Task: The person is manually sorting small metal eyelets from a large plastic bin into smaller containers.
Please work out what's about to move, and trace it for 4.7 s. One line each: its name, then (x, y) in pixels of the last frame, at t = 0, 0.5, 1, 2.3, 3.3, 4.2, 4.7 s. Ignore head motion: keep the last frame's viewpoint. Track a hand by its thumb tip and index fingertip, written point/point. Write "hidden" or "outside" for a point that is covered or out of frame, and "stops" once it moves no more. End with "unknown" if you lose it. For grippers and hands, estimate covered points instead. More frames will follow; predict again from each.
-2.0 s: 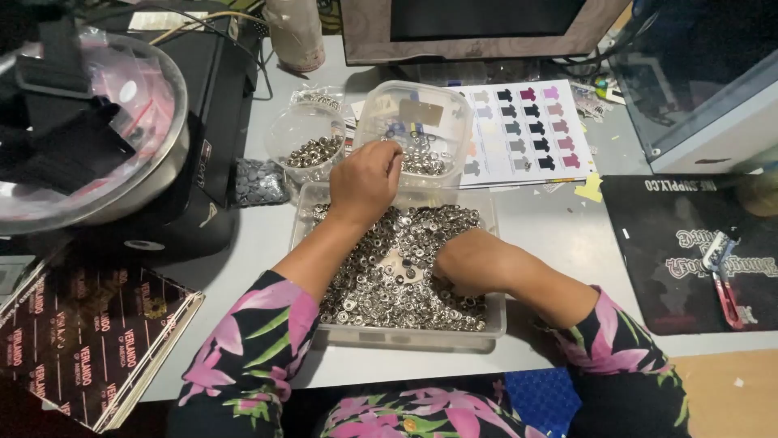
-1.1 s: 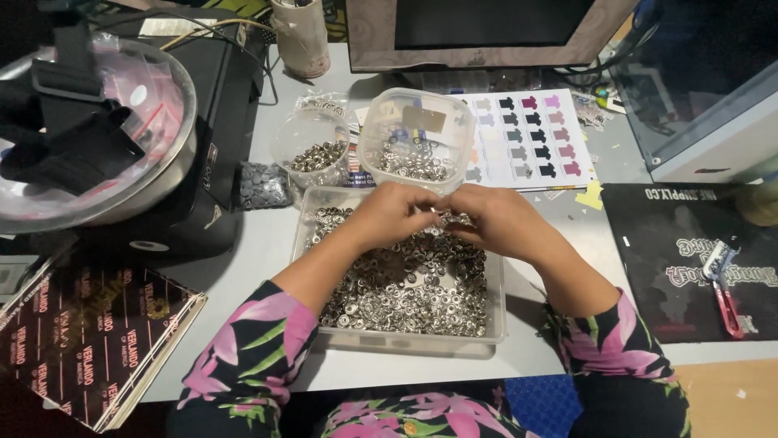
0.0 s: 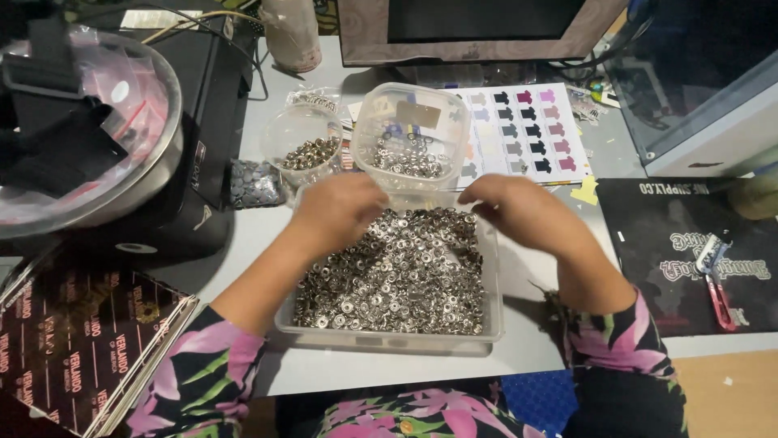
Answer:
left hand: (381, 206)/(384, 209) (423, 279)/(428, 274) (393, 242)/(394, 243) (408, 260)/(411, 263) (422, 254)/(425, 253) (401, 268)/(425, 254) (402, 242)/(404, 242)
right hand: (479, 211)/(463, 205) (458, 227)/(451, 227) (454, 249)/(447, 249) (458, 244)/(445, 248) (445, 241)/(441, 237) (483, 219)/(470, 220) (481, 228)/(479, 231)

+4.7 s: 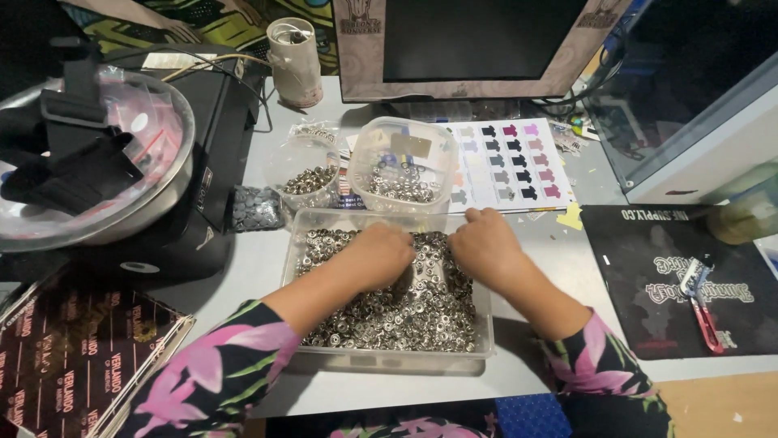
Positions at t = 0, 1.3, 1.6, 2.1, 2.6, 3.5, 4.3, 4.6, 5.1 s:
left hand: (394, 264)/(397, 264) (400, 264)/(399, 264) (456, 228)/(454, 225) (461, 217)/(462, 216) (455, 212)/(460, 214) (406, 181)/(403, 194) (415, 263)/(413, 257) (417, 262)/(418, 258) (389, 179)/(395, 176)
right hand: (470, 250)/(468, 254) (489, 233)/(477, 230) (492, 227)/(482, 222) (498, 228)/(483, 218) (495, 235)/(484, 232) (442, 254)/(425, 253) (444, 234)/(433, 231) (444, 178)/(430, 180) (437, 216)/(423, 220)

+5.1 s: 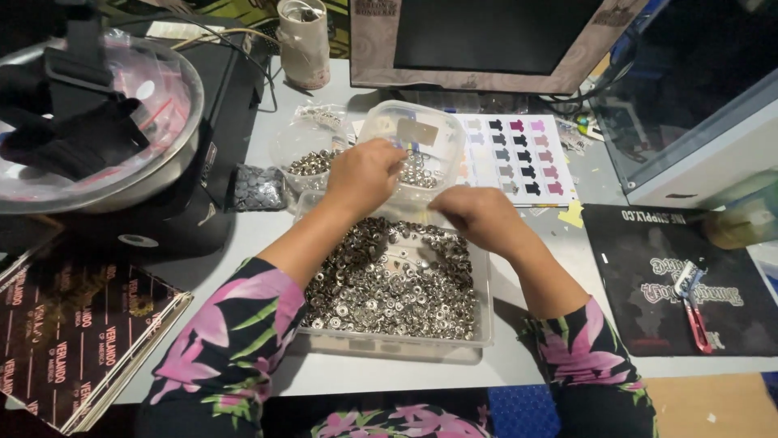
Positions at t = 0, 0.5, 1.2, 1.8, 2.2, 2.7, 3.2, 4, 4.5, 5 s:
left hand: (398, 168)/(404, 165) (408, 210)/(407, 199) (406, 196)/(400, 199) (408, 270)/(417, 269) (418, 221)/(417, 221) (389, 177)/(395, 174) (385, 238)/(399, 224) (356, 274)/(360, 279) (360, 267)/(377, 261) (354, 271)/(367, 266)
right hand: (445, 208)/(431, 210) (421, 260)/(415, 262) (418, 265)/(416, 267) (427, 254)/(428, 253) (432, 261)/(431, 258) (446, 201)/(431, 201) (442, 223)/(427, 219) (443, 250)/(437, 250) (423, 326)/(375, 320) (435, 255)/(424, 257)

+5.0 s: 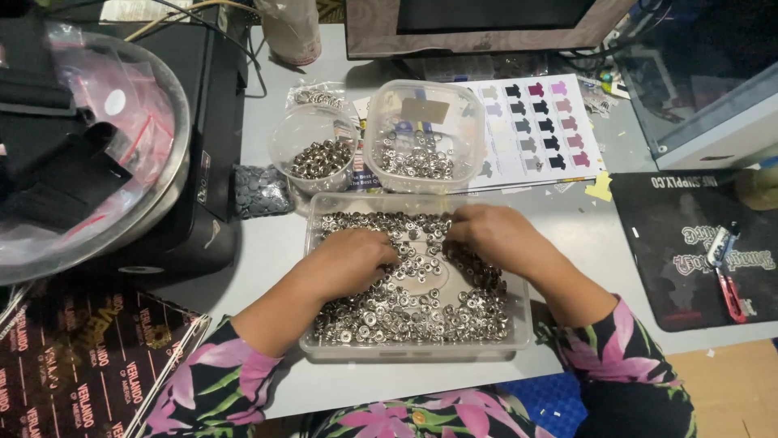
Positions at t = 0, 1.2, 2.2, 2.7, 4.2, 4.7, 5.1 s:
small silver metal eyelet: hidden hidden hidden hidden (416, 277) (297, 152) (296, 153)
left hand: (378, 271)/(391, 263) (377, 275)/(388, 261) (380, 273)/(389, 258) (380, 275)/(390, 260) (412, 274)/(404, 270) (293, 155)/(289, 156) (293, 157)/(289, 157)
right hand: (461, 243)/(449, 246) (491, 215)/(472, 210) (462, 287)/(455, 291) (473, 317)/(486, 320) (420, 283)/(431, 283) (481, 281)/(481, 292) (475, 282)/(485, 293)

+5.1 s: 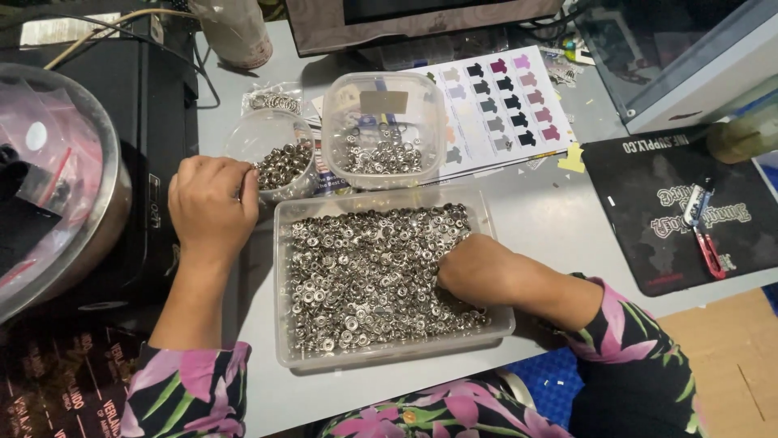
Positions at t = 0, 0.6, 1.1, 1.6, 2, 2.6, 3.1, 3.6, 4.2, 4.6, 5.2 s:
small silver metal eyelet: hidden hidden (419, 135) (423, 115) (418, 128) hidden hidden hidden hidden hidden hidden
left hand: (252, 170)/(248, 171) (269, 171)/(257, 175) (349, 225)/(345, 218) (354, 231)/(346, 224) (354, 234)/(346, 227) (352, 238)/(345, 228) (351, 238)/(346, 228) (353, 240)/(348, 229) (361, 245)/(358, 235) (384, 268)/(394, 254) (265, 168)/(268, 166)
right hand: (457, 274)/(468, 284) (460, 290)/(468, 290) (433, 139)/(416, 128) (430, 121)/(421, 111) (429, 132)/(416, 121) (423, 156)/(406, 154) (438, 137)/(424, 131) (469, 270)/(479, 274) (448, 271)/(450, 268) (389, 260)/(401, 259) (439, 269)/(432, 267)

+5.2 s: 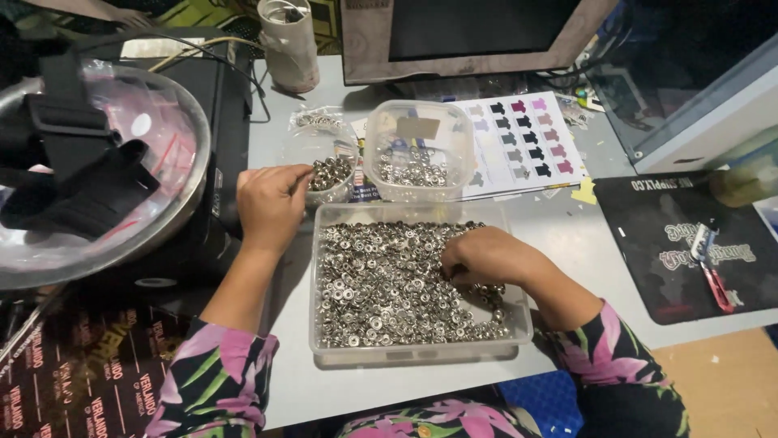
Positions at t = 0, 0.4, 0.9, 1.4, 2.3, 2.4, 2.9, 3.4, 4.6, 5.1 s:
left hand: (310, 176)/(313, 174) (387, 234)/(390, 227) (412, 259)/(409, 260) (312, 182)/(308, 182) (414, 254)/(409, 251) (374, 217)/(370, 216) (385, 219)/(379, 223) (413, 278)/(402, 276) (414, 277)/(417, 277) (409, 275)/(417, 274)
right hand: (459, 282)/(452, 279) (444, 251)/(442, 247) (439, 269)/(434, 266) (486, 259)/(487, 266) (428, 263)/(415, 253) (437, 253)/(412, 243) (441, 270)/(427, 265) (434, 277)/(434, 271) (434, 271)/(433, 270) (429, 279)/(425, 276)

